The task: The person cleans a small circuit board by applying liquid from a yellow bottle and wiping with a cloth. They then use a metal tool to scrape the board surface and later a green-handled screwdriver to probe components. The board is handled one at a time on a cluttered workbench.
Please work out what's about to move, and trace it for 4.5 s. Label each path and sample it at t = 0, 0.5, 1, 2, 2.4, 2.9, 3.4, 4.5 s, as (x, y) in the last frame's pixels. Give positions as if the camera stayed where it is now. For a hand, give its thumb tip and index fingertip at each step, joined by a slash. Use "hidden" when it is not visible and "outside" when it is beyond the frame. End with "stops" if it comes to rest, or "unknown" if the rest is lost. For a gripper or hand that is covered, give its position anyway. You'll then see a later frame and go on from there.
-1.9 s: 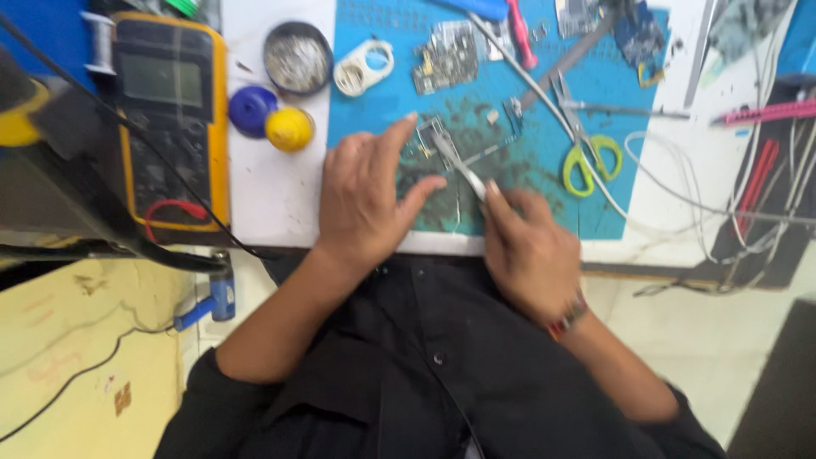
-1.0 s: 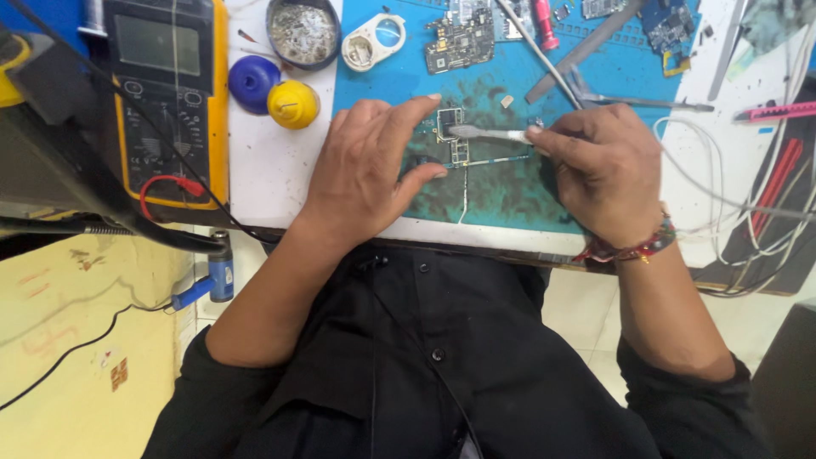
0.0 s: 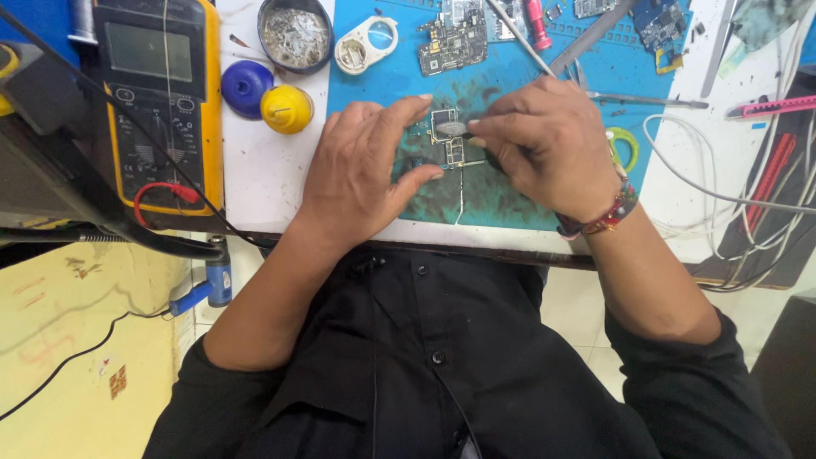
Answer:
white-handled cleaning brush: (516, 130) (520, 118) (505, 144) (527, 153) (523, 144) (547, 155) (512, 156) (481, 156)
left hand: (435, 176)/(422, 98) (436, 174)/(424, 99) (438, 173)/(423, 95) (441, 174)/(429, 105) (442, 171)/(430, 103) (440, 177)/(427, 105) (450, 202)/(437, 115) (443, 180)/(431, 103)
right hand: (489, 145)/(475, 130) (490, 138)/(462, 129) (485, 156)/(456, 148) (497, 162)/(470, 155) (496, 154)/(476, 147) (505, 164)/(481, 158) (488, 173)/(463, 163) (485, 176)/(465, 153)

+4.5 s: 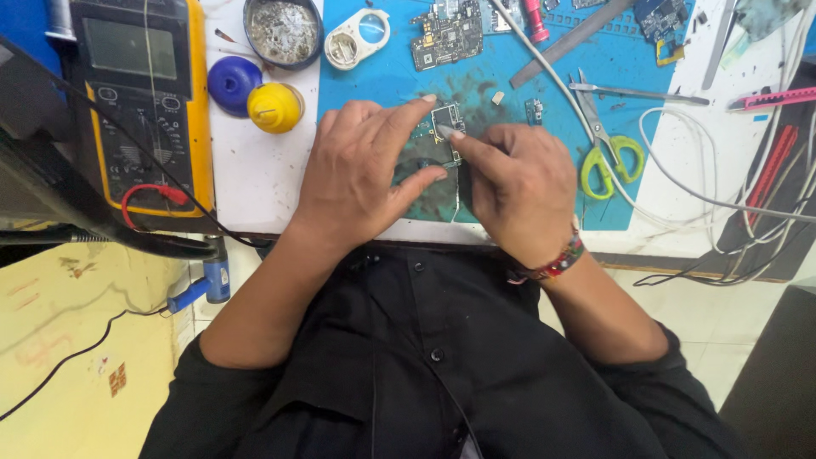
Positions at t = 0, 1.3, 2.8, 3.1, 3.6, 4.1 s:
white-handled cleaning brush: (478, 153) (472, 136) (457, 126) (467, 123) (490, 154) (487, 148)
green circuit board with long thin arm: (447, 133) (440, 122) (427, 123) (433, 118) (456, 137) (465, 124)
left hand: (439, 178)/(425, 101) (441, 180)/(422, 108) (432, 174)/(423, 92) (436, 172)/(422, 83) (449, 180)/(433, 92) (445, 172)/(434, 80)
right hand: (482, 173)/(461, 150) (473, 155)/(459, 130) (462, 149)/(442, 118) (468, 146)/(453, 111) (474, 161)/(465, 125) (468, 151)/(461, 120)

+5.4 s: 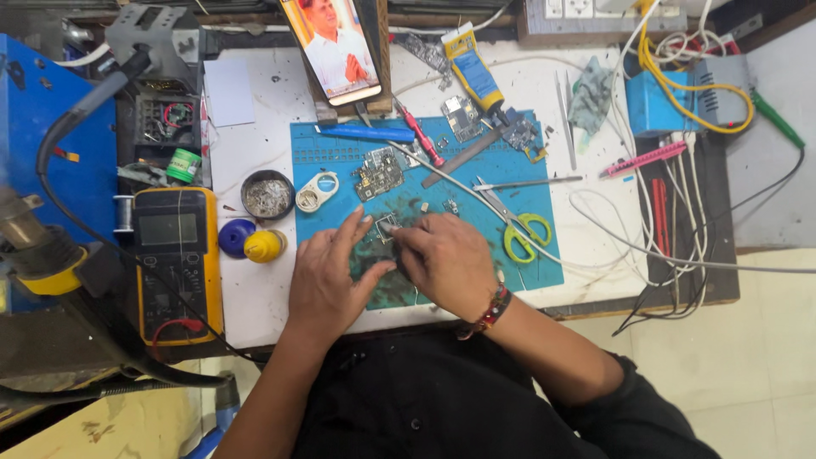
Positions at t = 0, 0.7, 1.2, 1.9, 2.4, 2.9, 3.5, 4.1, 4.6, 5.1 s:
white-handled cleaning brush: (411, 240) (390, 235) (375, 232) (381, 225) (390, 243) (384, 223) (381, 224) (388, 226) (400, 248) (395, 228)
green circuit board with long thin arm: (388, 231) (373, 234) (363, 236) (354, 229) (354, 229) (365, 229) (367, 234) (371, 232) stops
left hand: (387, 268)/(357, 208) (345, 286)/(317, 210) (381, 273)/(328, 202) (359, 295)/(279, 232) (365, 260)/(339, 202) (381, 269)/(353, 212) (385, 272)/(361, 221) (385, 274)/(363, 221) (386, 259)/(359, 206) (390, 269)/(366, 221)
right hand: (399, 247)/(388, 228) (383, 260)/(372, 246) (387, 249)/(369, 231) (390, 245)/(378, 227) (386, 245)/(372, 223) (394, 247)/(381, 224) (392, 244)/(375, 220) (395, 245)/(385, 226) (392, 245)/(379, 220) (397, 247)/(385, 228)

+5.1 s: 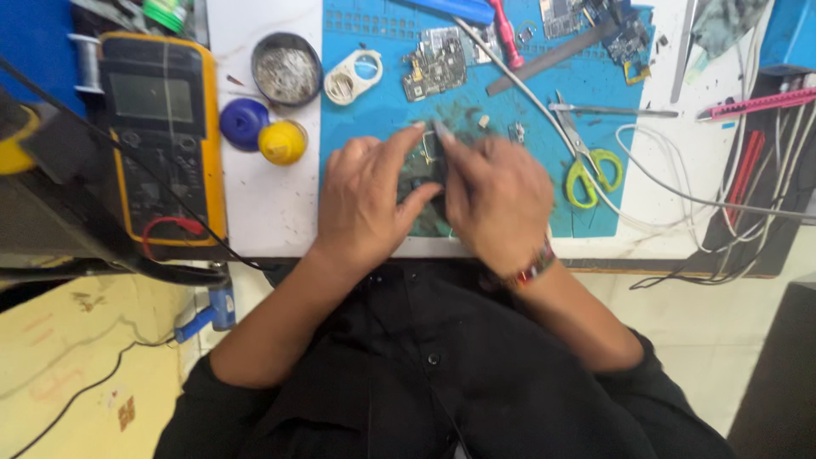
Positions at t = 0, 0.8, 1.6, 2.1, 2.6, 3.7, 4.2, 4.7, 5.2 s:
white-handled cleaning brush: (456, 153) (460, 179) (434, 160) (435, 178) (428, 166) (610, 110) stops
green circuit board with long thin arm: (431, 148) (435, 155) (427, 145) (428, 152) (431, 149) (434, 157) (436, 153) (433, 166) (421, 104)
dark circuit board with chips: (435, 66) (435, 66) (435, 66) (435, 66) (435, 66) (427, 79) (431, 77) (439, 82) (522, 148)
left hand: (436, 199)/(419, 137) (436, 192)/(419, 121) (431, 203)/(385, 112) (429, 196)/(380, 96) (426, 203)/(386, 110) (434, 199)/(404, 116) (435, 198)/(409, 118) (438, 199)/(418, 148) (425, 146)/(402, 104)
right hand: (451, 177)/(442, 150) (452, 171)/(440, 144) (449, 188)/(429, 162) (437, 181)/(410, 151) (430, 182)/(405, 157) (435, 101)/(438, 73) (530, 52)/(531, 37) (409, 103)/(456, 47) (545, 124)/(557, 113)

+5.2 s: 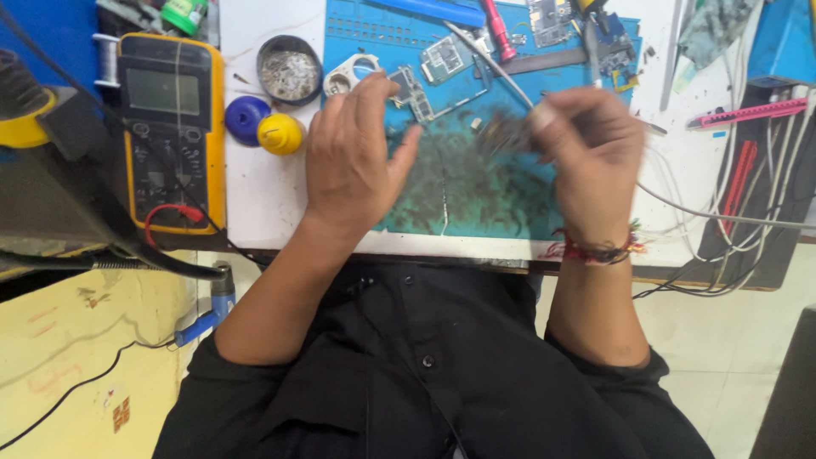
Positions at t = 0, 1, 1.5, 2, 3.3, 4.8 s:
green circuit board with long thin arm: (413, 94) (401, 83) stops
dark circuit board with chips: (507, 133) (455, 150) (446, 144) (435, 142) (421, 139) (421, 134)
green-handled screwdriver: hidden hidden hidden (767, 310) (527, 219) (482, 208)
left hand: (414, 134)/(390, 90) (434, 182)/(437, 131) (436, 177)/(425, 126) (420, 179)/(412, 120) (413, 174)/(398, 119) (414, 171)/(397, 116)
right hand: (530, 108)/(541, 97) (798, 190)/(801, 188) unknown

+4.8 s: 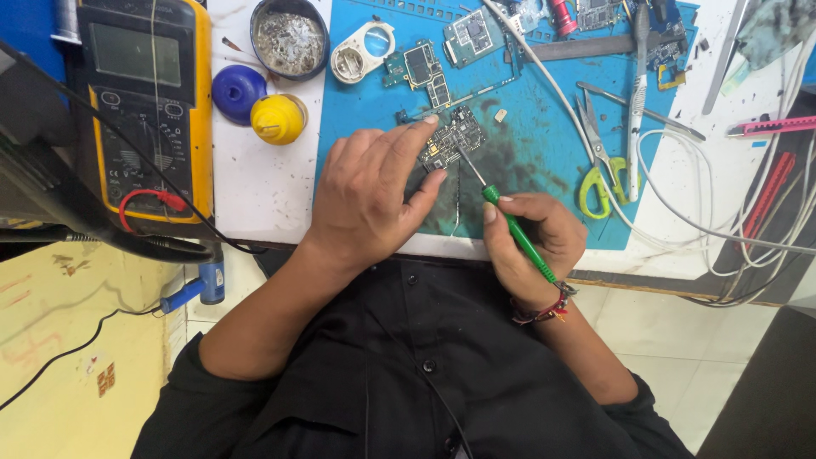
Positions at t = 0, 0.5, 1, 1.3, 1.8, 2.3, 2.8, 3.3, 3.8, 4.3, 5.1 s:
green-handled screwdriver: (506, 219) (507, 218) (506, 219) (530, 217) (541, 214) (528, 216) (504, 228) stops
left hand: (439, 176)/(429, 116) (438, 177)/(430, 117) (437, 177)/(429, 118) (440, 183)/(439, 119) (457, 171)/(432, 100) (447, 182)/(442, 111) (440, 188)/(426, 126) stops
right hand: (494, 207)/(506, 201) (493, 206)/(505, 203) (495, 208)/(507, 204) (519, 208)/(533, 201) (539, 207)/(549, 192) (518, 195)/(530, 181) (482, 204)/(495, 197) (485, 211)/(496, 207) (485, 214)/(496, 210) (485, 214)/(496, 211) (482, 204)/(495, 201)

